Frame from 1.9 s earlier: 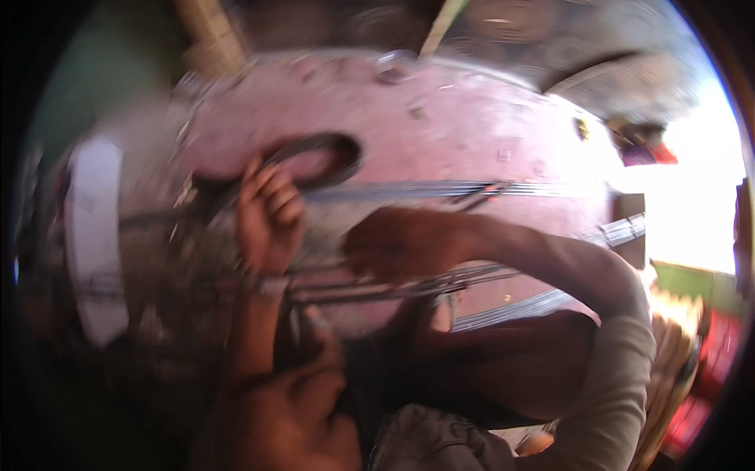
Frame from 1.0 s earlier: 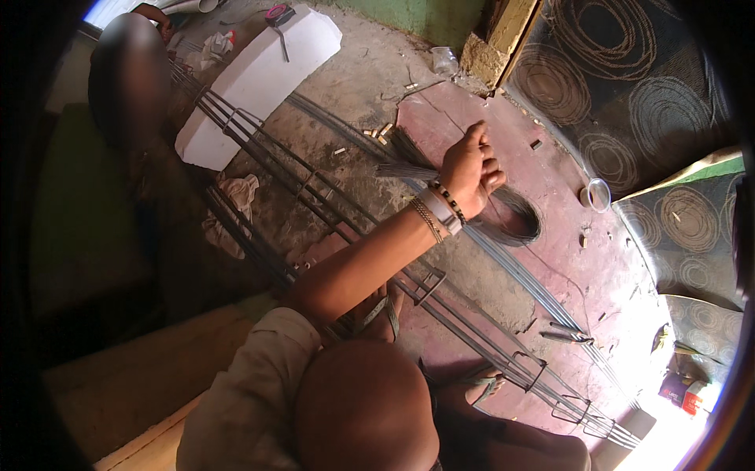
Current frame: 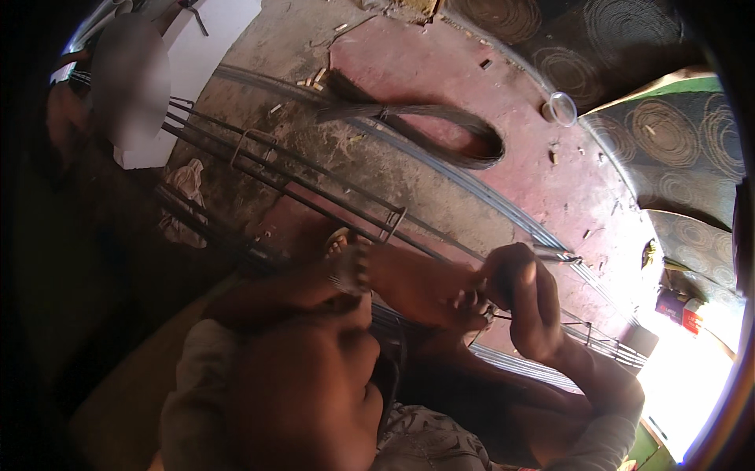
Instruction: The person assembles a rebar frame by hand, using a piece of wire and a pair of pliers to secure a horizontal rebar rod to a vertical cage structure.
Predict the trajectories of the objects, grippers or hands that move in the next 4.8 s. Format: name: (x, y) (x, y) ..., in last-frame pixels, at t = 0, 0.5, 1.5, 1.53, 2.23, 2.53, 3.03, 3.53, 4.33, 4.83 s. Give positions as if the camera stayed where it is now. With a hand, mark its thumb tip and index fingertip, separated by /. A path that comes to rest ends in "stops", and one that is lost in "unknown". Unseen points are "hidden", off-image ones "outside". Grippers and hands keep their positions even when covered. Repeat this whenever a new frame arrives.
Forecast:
thin piece of binding wire: (500, 316) (426, 287) hidden hidden hidden hidden (397, 310) (373, 305) (391, 302) (424, 273)
left hand: (482, 322)/(491, 305) (411, 278)/(401, 256) (368, 257)/(374, 243) (367, 255)/(372, 242) (385, 256)/(381, 240) (376, 255)/(390, 236) (379, 263)/(393, 238) (359, 286)/(347, 307) (367, 312)/(372, 311) (362, 259)/(355, 256)
right hand: (527, 269)/(479, 259) (402, 288)/(399, 261) (399, 292)/(403, 290) (405, 287)/(409, 283) (429, 268)/(428, 265) (416, 295)/(409, 297) (408, 304)/(403, 302) (389, 310)/(389, 301) (416, 289)/(404, 288) (447, 280)/(443, 287)

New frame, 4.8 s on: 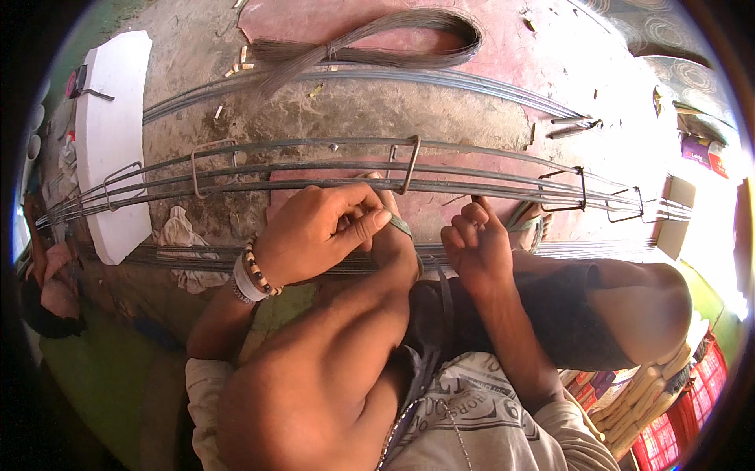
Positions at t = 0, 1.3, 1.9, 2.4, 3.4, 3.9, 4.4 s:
thin piece of binding wire: (458, 199) (436, 224) (427, 202) (421, 212) (388, 219) (395, 205) (413, 201)
left hand: (385, 220)/(376, 219) (406, 205)/(407, 178) (402, 204)/(404, 191) (395, 242)/(399, 221) (389, 191)/(409, 158) (375, 203)/(387, 229) (387, 205)/(398, 211)
right hand: (484, 196)/(484, 206) (470, 194)/(457, 202) (448, 194)/(427, 200) (445, 192)/(435, 229) (392, 211)/(393, 212) (394, 213)/(408, 213) (422, 230)/(444, 209)

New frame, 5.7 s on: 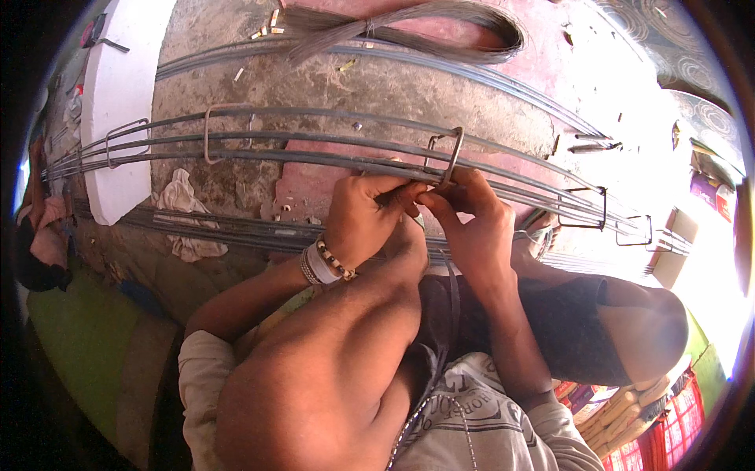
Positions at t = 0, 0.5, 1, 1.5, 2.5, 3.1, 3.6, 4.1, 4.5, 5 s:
thin piece of binding wire: (432, 188) (425, 187) (426, 184) (435, 181) (443, 189) (443, 188) (452, 190) (447, 192) (444, 187) (433, 186)
left hand: (416, 190)/(421, 181) (407, 189)/(414, 187) (408, 191)/(401, 197) (434, 162)/(427, 152) (459, 172)/(444, 163) (430, 171)/(435, 142) (433, 180)/(442, 175) (440, 170)/(452, 167) (435, 169)/(447, 172) (433, 167)/(447, 164)
right hand: (425, 199)/(442, 179) (425, 193)/(441, 179) (427, 187)/(444, 176) (424, 189)/(443, 176) (440, 204)/(454, 172) (438, 201)/(451, 179) (440, 199)/(453, 178) (453, 207)/(456, 191) (447, 199)/(446, 185) (445, 203)/(444, 190)

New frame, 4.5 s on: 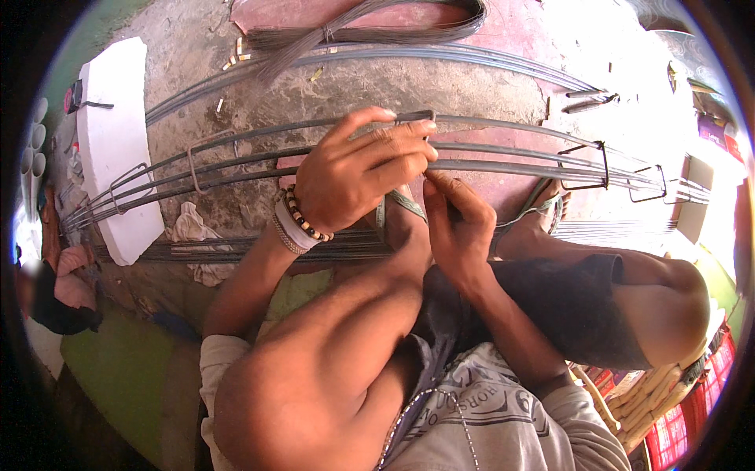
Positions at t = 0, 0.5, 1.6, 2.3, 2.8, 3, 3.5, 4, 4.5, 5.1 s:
thin piece of binding wire: (425, 174) (412, 175) (422, 195) (406, 199) (402, 199) (401, 202) (402, 187) (406, 185) (405, 193) (398, 195)
left hand: (404, 158)/(415, 159) (402, 157)/(414, 151) (393, 192)/(405, 201) (385, 216)/(405, 188) (391, 239)/(381, 212) (396, 240)/(391, 248) (359, 203)/(367, 229) (387, 209)/(393, 225) (412, 214)/(414, 232) (414, 228)/(412, 242)
right hand: (430, 186)/(427, 171) (428, 191)/(425, 177) (441, 216)/(446, 206) (415, 211)/(403, 227) (397, 210)/(402, 218) (403, 204)/(393, 208) (430, 189)/(413, 212) (443, 180)/(399, 190) (409, 202)/(403, 208) (405, 202)/(418, 201)

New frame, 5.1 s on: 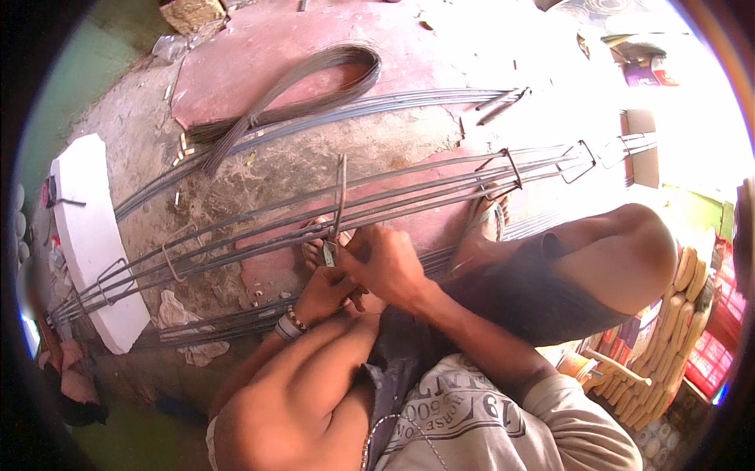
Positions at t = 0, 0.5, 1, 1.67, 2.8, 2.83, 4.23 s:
thin piece of binding wire: (336, 250) (354, 250) (362, 256) (363, 253) (358, 262) (357, 263) (349, 238)
pliers with orange-banded handles: (500, 105) (500, 105) (504, 113) (530, 67) (495, 275) (489, 270) (407, 267)
rectangular steel stirrup: (341, 194) (341, 194) (341, 194) (341, 194) (341, 194) (341, 194) (334, 209)
left hand: (360, 275)/(363, 287) (358, 268)/(365, 291) (364, 277)/(373, 294) (371, 302)/(384, 306) (355, 297)/(342, 294) (346, 300)/(327, 298) (331, 185)/(321, 186)
right hand: (341, 254)/(354, 251) (502, 47)/(490, 50) (496, 95)/(506, 108) (528, 68)/(526, 67) (486, 334)/(466, 330) (479, 319)/(461, 315) (398, 285)/(412, 262)

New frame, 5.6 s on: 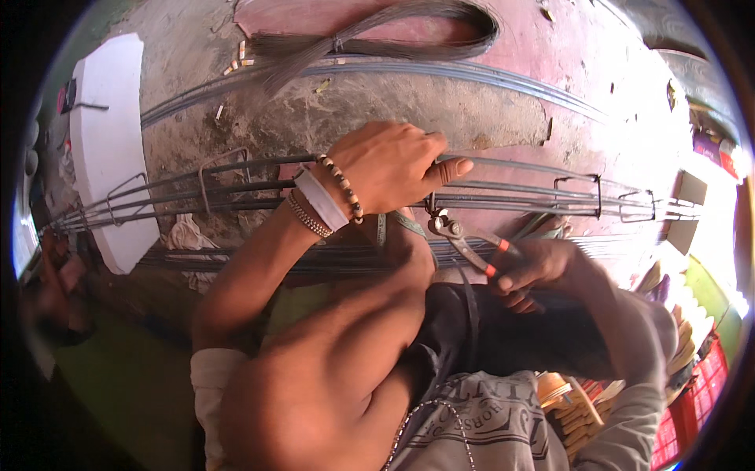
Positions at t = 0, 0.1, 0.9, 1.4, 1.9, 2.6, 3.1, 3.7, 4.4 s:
pliers with orange-banded handles: (485, 252) (487, 247) (467, 268) (460, 256) (477, 285) (494, 259) (475, 254) (485, 294) (496, 255)
left hand: (462, 163)/(421, 157) (458, 159)/(420, 156) (451, 169)/(425, 159) (447, 159)/(419, 148) (475, 280)/(465, 227) (482, 275)/(471, 226) (495, 261)/(492, 248) (484, 284)/(493, 271) (518, 260)/(508, 251)
right hand: (507, 279)/(521, 283) (507, 272)/(526, 276) (468, 290)/(477, 276) (465, 293)/(469, 269) (460, 292)/(467, 264) (474, 275)/(483, 256) (511, 275)/(509, 256) (512, 338)/(490, 333) (517, 296)/(530, 266)

